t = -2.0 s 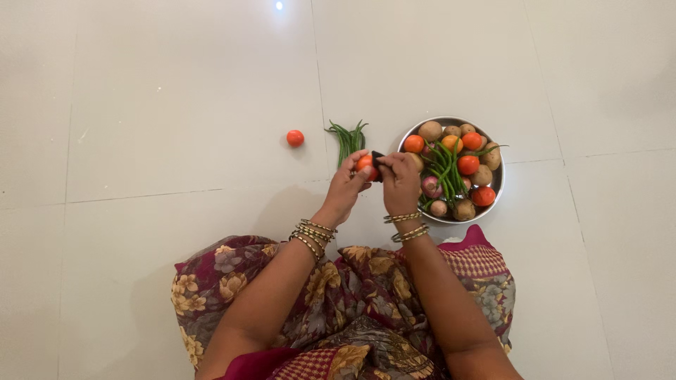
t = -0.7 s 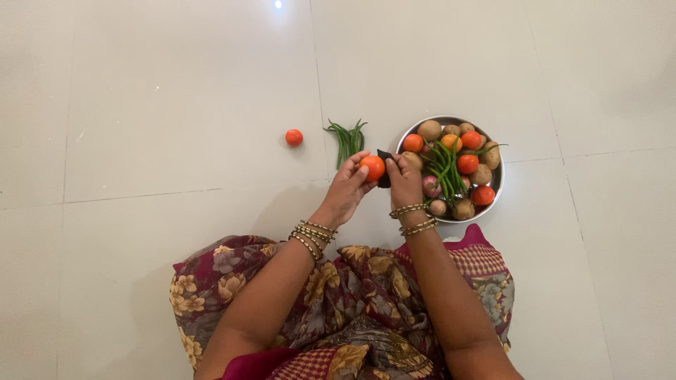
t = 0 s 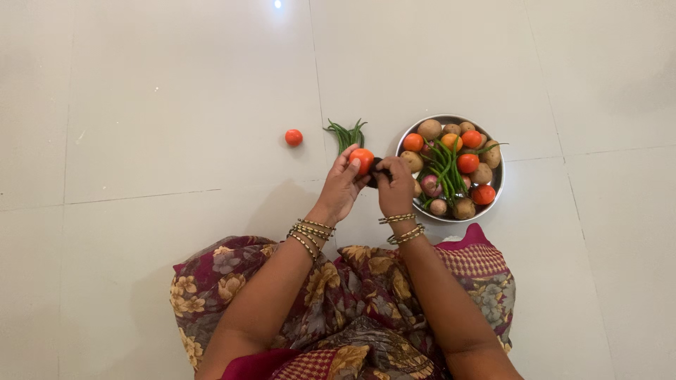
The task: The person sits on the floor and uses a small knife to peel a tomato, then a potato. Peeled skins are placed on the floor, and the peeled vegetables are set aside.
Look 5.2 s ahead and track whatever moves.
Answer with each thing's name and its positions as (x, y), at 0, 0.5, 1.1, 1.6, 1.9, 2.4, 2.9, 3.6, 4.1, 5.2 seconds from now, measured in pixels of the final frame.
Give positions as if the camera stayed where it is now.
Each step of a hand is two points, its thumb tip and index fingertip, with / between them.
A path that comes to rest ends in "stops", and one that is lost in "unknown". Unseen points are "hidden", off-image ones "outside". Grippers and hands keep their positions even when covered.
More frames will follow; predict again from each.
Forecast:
red tomato: (361, 161) (372, 171) (359, 161) (373, 173) (371, 170) (360, 161) (372, 174) (362, 163) (362, 167) (415, 167)
left hand: (356, 160)/(358, 147) (365, 165)/(363, 161) (354, 159)/(354, 150) (367, 168)/(371, 155) (366, 166)/(365, 155) (354, 161)/(357, 150) (371, 173)/(374, 160) (354, 161)/(356, 149) (362, 167)/(361, 158) (359, 253)/(364, 244)
right hand: (378, 172)/(380, 167) (387, 165)/(388, 153) (370, 174)/(367, 170) (387, 165)/(385, 160) (388, 164)/(385, 160) (367, 174)/(366, 171) (388, 162)/(384, 159) (377, 166)/(378, 157) (371, 183)/(371, 158) (404, 176)/(417, 154)

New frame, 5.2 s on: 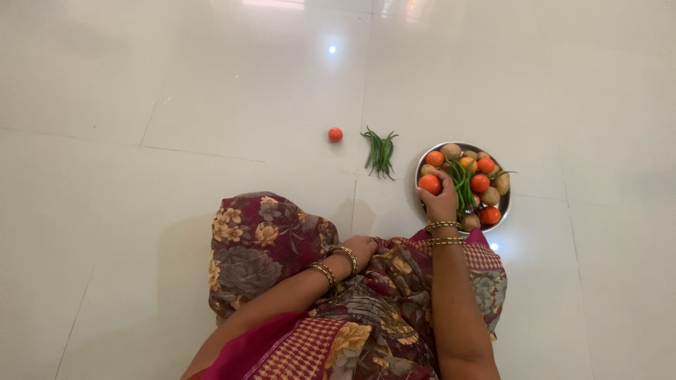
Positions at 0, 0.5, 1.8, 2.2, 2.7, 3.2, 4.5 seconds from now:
red tomato: (429, 185) (424, 184) (409, 187) (400, 171) (386, 184) (382, 182) (391, 180)
small black scrubbing pad: hidden hidden hidden hidden (405, 184) (389, 179) (393, 186)
left hand: (365, 254)/(371, 248) (368, 260)/(376, 254) (311, 248)/(334, 256) (377, 163)/(375, 158) (386, 182)/(384, 176) (382, 180)/(386, 179) (390, 181)/(395, 177)
right hand: (418, 191)/(432, 174) (412, 189)/(426, 171) (398, 193)/(409, 174) (390, 178)/(401, 158) (407, 182)/(404, 168) (389, 181)/(389, 171) (402, 177)/(394, 172)

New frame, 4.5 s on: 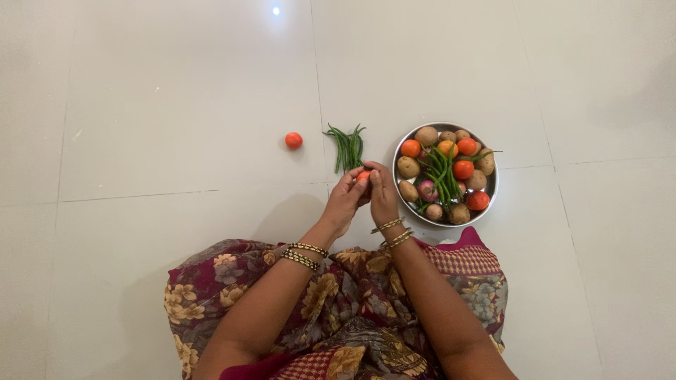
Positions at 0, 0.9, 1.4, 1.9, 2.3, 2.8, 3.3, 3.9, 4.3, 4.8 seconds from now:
red tomato: (363, 176) (348, 172) (360, 181) (370, 192) (367, 196) (364, 200) (350, 172) (361, 188) stops
small black scrubbing pad: (368, 184) (353, 182) (367, 169) (370, 174) (356, 171) (358, 174) (359, 176) (360, 169) (368, 174) (360, 172)
left hand: (363, 179)/(368, 171) (336, 169)/(352, 166) (352, 173)/(364, 168) (364, 184)/(370, 173) (341, 170)/(354, 166) (357, 177)/(368, 186) (342, 171)/(349, 168) (355, 178)/(366, 175) (358, 180)/(362, 179) (343, 174)/(355, 170)
right hand: (376, 172)/(366, 166) (347, 185)/(361, 161) (373, 176)/(364, 162) (388, 166)/(369, 169) (349, 186)/(351, 167) (367, 173)/(357, 167) (357, 179)/(361, 161) (376, 170)/(360, 164) (380, 169)/(363, 167) (349, 184)/(351, 168)

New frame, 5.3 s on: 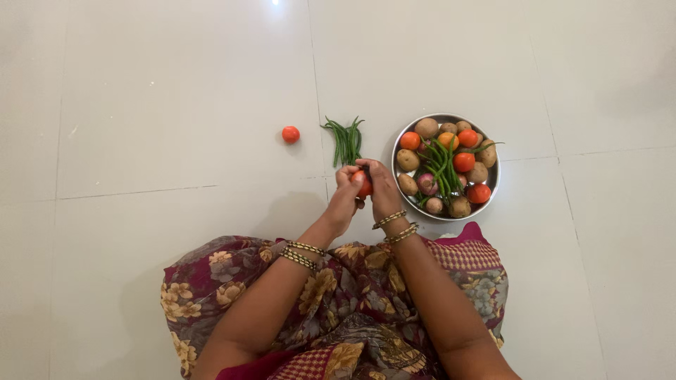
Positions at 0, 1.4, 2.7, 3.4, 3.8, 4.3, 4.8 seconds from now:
red tomato: (362, 184) (346, 176) (284, 145) (278, 152) stops
small black scrubbing pad: (364, 169) (367, 183) hidden hidden (380, 189) (381, 179) (361, 169)
oblong brown potato: (407, 185) (407, 185) hidden (411, 175) (375, 182) (362, 185) (346, 177)
left hand: (356, 173)/(358, 172) (361, 181)/(344, 166) (291, 153)/(274, 151) (287, 166)/(278, 159) (351, 184)/(347, 179) (361, 183)/(360, 174) (341, 163)/(351, 157)
right hand: (376, 162)/(359, 163) (379, 169)/(367, 172) (410, 183)/(405, 175) (408, 182)/(405, 174) (375, 186)/(374, 171) (380, 171)/(380, 165) (361, 176)/(360, 163)

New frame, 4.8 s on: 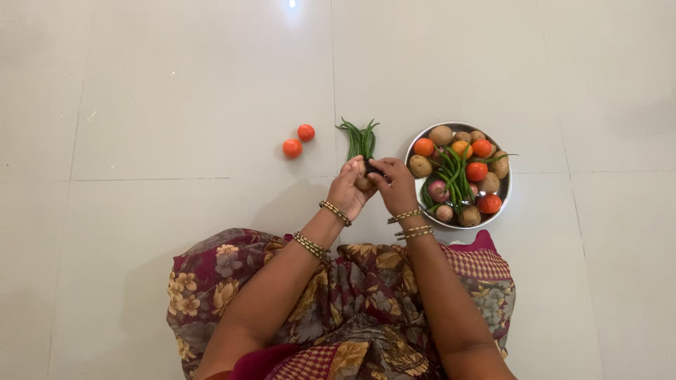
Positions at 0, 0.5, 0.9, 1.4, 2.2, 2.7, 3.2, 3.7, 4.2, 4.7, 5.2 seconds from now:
small black scrubbing pad: (373, 169) (366, 168) (359, 173) (380, 161) (362, 170) (377, 163) (367, 170) (370, 169) (386, 164) (366, 171) (370, 170)
oblong brown potato: (360, 174) (364, 173) (362, 164) (375, 178) (360, 161) (372, 181) (364, 164) (365, 161) (379, 181) (362, 161) (367, 162)
left hand: (353, 161)/(363, 156) (346, 152)/(370, 154) (337, 150)/(363, 151) (363, 161)/(379, 160) (351, 160)/(355, 151) (368, 164)/(374, 162) (354, 158)/(359, 153) (356, 157)/(363, 152) (377, 166)/(380, 166) (352, 157)/(358, 153) (360, 158)/(367, 153)
right hand: (372, 175)/(372, 162) (369, 174)/(367, 165) (358, 182)/(356, 175) (386, 163)/(382, 155) (358, 185)/(357, 178) (380, 169)/(378, 159) (365, 179)/(367, 171) (366, 182)/(366, 173) (388, 166)/(384, 159) (364, 182)/(367, 173) (368, 183)/(368, 174)

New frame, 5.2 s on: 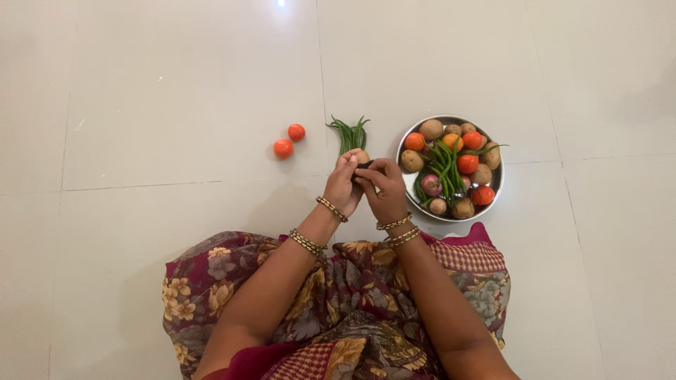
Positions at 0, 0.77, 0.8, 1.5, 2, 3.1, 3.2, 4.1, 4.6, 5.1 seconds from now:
small black scrubbing pad: (362, 167) (370, 162) (368, 162) (366, 164) (388, 161) (382, 158) (388, 158) (363, 167) (385, 162) (352, 175)
oblong brown potato: (359, 158) (367, 178) (365, 180) (362, 161) (374, 180) (369, 176) (371, 174) (359, 158) (368, 173) (354, 158)
left hand: (352, 155)/(359, 150) (364, 166)/(366, 156) (360, 162)/(363, 155) (344, 154)/(366, 153) (372, 170)/(373, 160) (365, 164)/(374, 159) (366, 167)/(373, 161) (350, 154)/(363, 147) (362, 161)/(371, 159) (341, 152)/(350, 147)
right hand: (360, 179)/(360, 171) (372, 168)/(376, 162) (370, 170)/(373, 163) (361, 175)/(362, 167) (381, 159)/(385, 156) (379, 161)/(378, 152) (382, 159)/(386, 151) (363, 175)/(362, 166) (379, 160)/(381, 156) (352, 186)/(351, 177)

